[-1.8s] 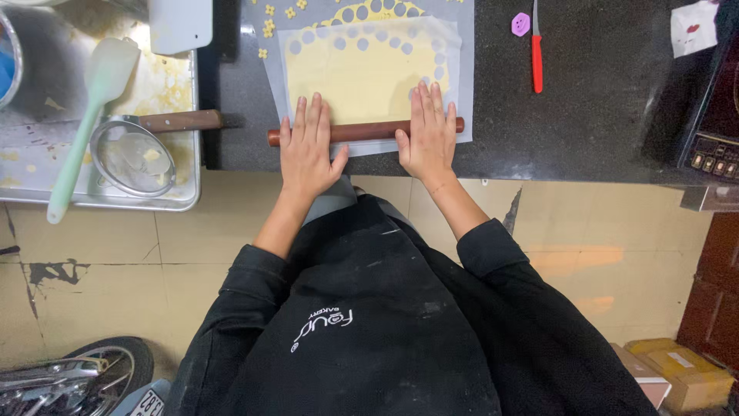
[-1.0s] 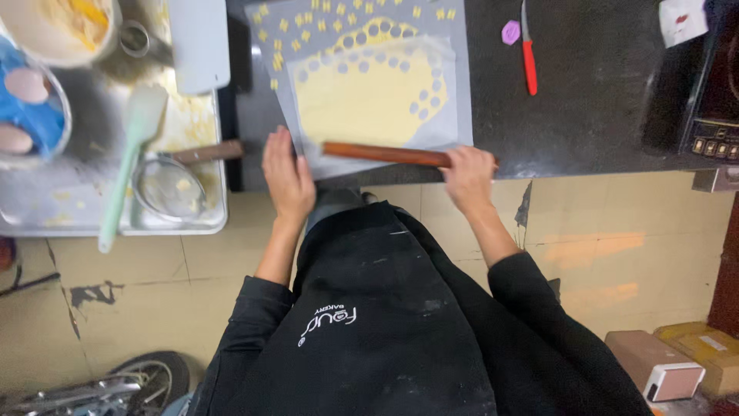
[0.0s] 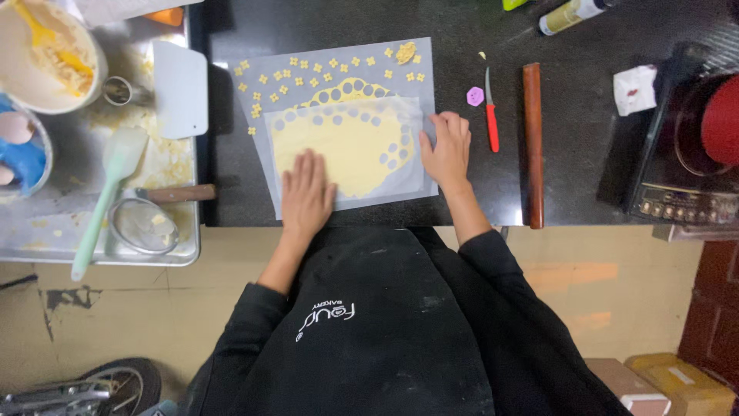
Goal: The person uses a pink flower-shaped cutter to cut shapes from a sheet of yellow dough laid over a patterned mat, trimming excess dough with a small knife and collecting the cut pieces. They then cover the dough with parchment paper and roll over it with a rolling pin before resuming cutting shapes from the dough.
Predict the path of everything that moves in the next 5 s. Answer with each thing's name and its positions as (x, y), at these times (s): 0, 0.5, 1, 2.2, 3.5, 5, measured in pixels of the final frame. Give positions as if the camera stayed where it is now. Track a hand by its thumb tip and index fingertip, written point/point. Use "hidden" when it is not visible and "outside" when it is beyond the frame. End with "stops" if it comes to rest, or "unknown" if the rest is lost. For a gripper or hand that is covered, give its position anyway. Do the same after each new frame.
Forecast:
smaller parchment paper sheet: (344, 150) (337, 149) (291, 216) (585, 144) stops
small pink-purple dough cutter: (475, 96) (475, 96) (475, 96) (475, 96) (379, 145) hidden
left hand: (333, 185)/(319, 155) (330, 189)/(296, 152) (305, 184)/(273, 160) (338, 169)/(318, 135) (320, 196)/(296, 163) (332, 198)/(308, 165)
right hand: (421, 134)/(431, 116) (396, 132)/(407, 131) (389, 242)/(387, 233) (393, 155)/(393, 121) (392, 153)/(395, 153) (367, 145)/(360, 140)

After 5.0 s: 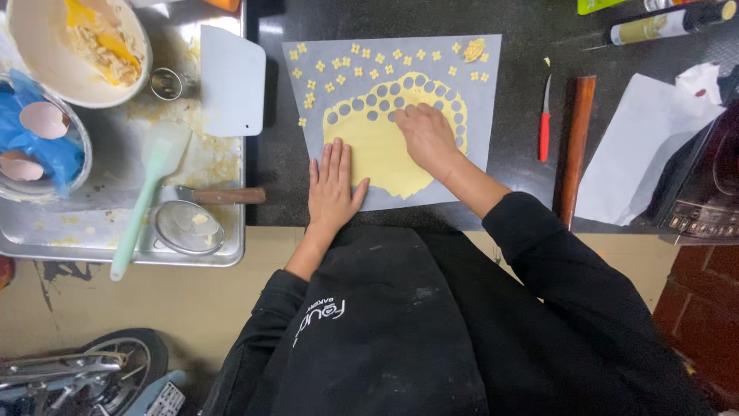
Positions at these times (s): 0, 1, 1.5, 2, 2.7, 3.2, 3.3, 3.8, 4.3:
small pink-purple dough cutter: hidden (432, 128) (412, 122) (410, 127) (452, 124) (422, 137) (410, 135) (382, 118) (385, 119)
right hand: (409, 128)/(402, 123) (429, 125)/(436, 132) (410, 124)/(418, 121) (420, 132)/(415, 130) (448, 123)/(448, 127) (420, 136)/(425, 137) (409, 134)/(415, 135) (387, 117)/(393, 117) (397, 124)/(394, 122)

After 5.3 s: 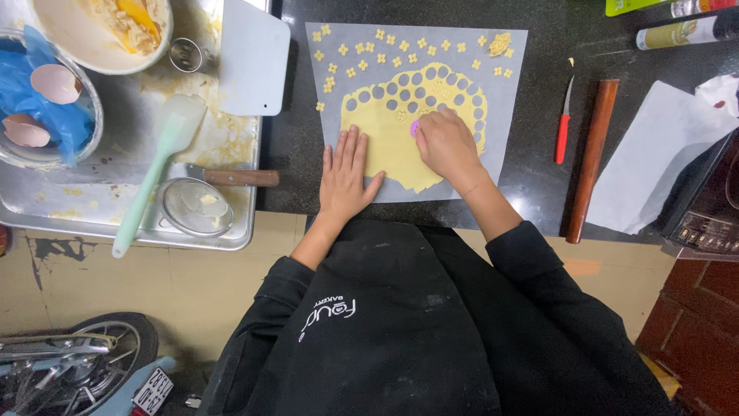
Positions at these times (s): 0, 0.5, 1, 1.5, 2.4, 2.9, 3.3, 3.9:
small pink-purple dough cutter: (415, 128) (410, 125) (409, 128) (410, 118) (420, 130) (419, 134) (421, 135) (450, 143)
right hand: (417, 131)/(421, 132) (414, 127)/(419, 125) (419, 132)/(417, 127) (420, 122)/(421, 122) (423, 132)/(430, 135) (424, 136)/(429, 137) (428, 141)/(427, 138) (452, 141)/(458, 146)

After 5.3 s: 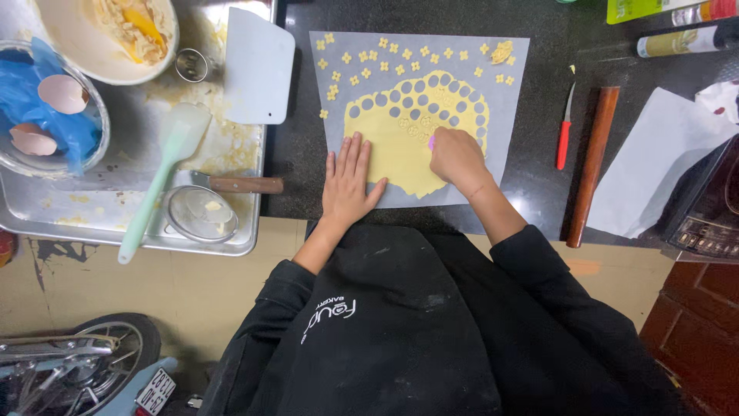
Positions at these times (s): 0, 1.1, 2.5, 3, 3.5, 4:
small pink-purple dough cutter: (432, 143) (461, 164) hidden hidden hidden (347, 119)
left hand: (383, 180)/(365, 140) (378, 175)/(358, 136) (382, 83)/(374, 48) (390, 84)/(375, 37) (377, 75)/(365, 34) (342, 123)/(340, 118)
right hand: (439, 149)/(440, 147) (461, 166)/(466, 171) (408, 113)/(410, 104) (457, 132)/(454, 133) (508, 145)/(502, 143) (503, 155)/(502, 155)

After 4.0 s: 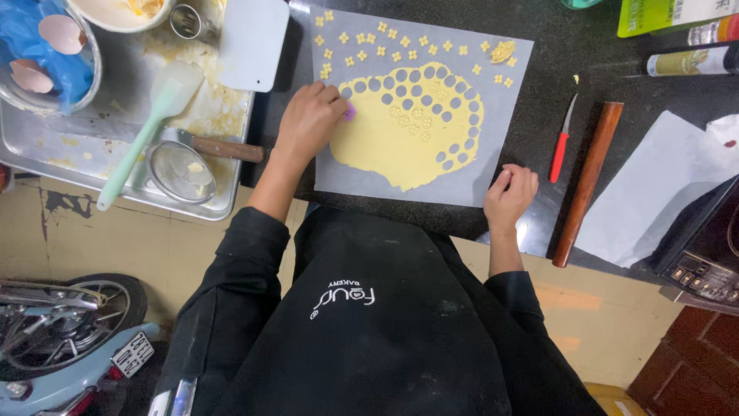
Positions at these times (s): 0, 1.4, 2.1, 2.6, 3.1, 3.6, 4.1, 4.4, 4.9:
small pink-purple dough cutter: (349, 112) hidden hidden (360, 105) (341, 127) stops
left hand: (343, 115)/(342, 110) (407, 63)/(402, 15) (379, 62)/(375, 32) (354, 107)/(351, 102) (338, 129)/(332, 130) (341, 128)/(336, 130) stops
right hand: (506, 171)/(504, 170) (503, 171)/(502, 171) (501, 174)/(499, 175) (503, 170)/(501, 171) (505, 168)/(503, 169) (451, 151)/(453, 146) (353, 129)/(350, 124) stops

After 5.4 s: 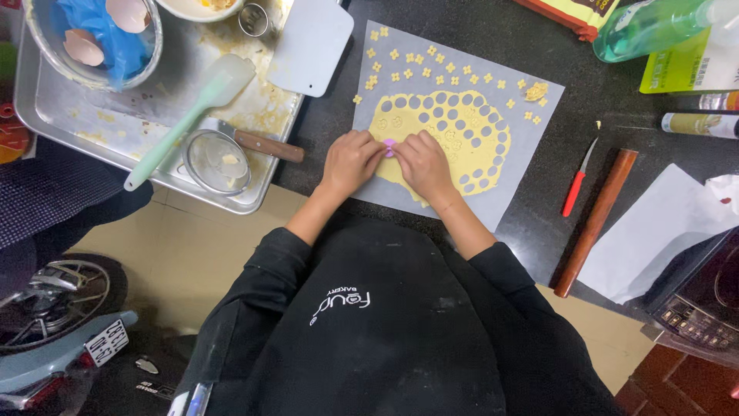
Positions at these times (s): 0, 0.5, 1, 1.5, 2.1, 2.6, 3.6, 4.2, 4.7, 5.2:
small pink-purple dough cutter: (389, 147) (389, 138) (386, 139) (388, 130) (372, 150) (371, 153) (388, 157) (428, 159) (411, 158) (377, 153)
left hand: (384, 152)/(382, 148) (385, 142)/(381, 139) (379, 140)/(379, 140) (381, 137)/(376, 134) (369, 155)/(365, 153) (368, 156)/(364, 158) (371, 166)/(370, 156) (373, 158)/(376, 147) (354, 168)/(354, 155) (367, 159)/(366, 151)
right hand: (394, 153)/(393, 148) (394, 143)/(393, 140) (396, 139)/(392, 140) (393, 138)/(396, 135) (375, 156)/(376, 150) (376, 156)/(376, 157) (395, 164)/(396, 162) (435, 161)/(430, 163) (417, 162)/(419, 163) (382, 159)/(383, 155)

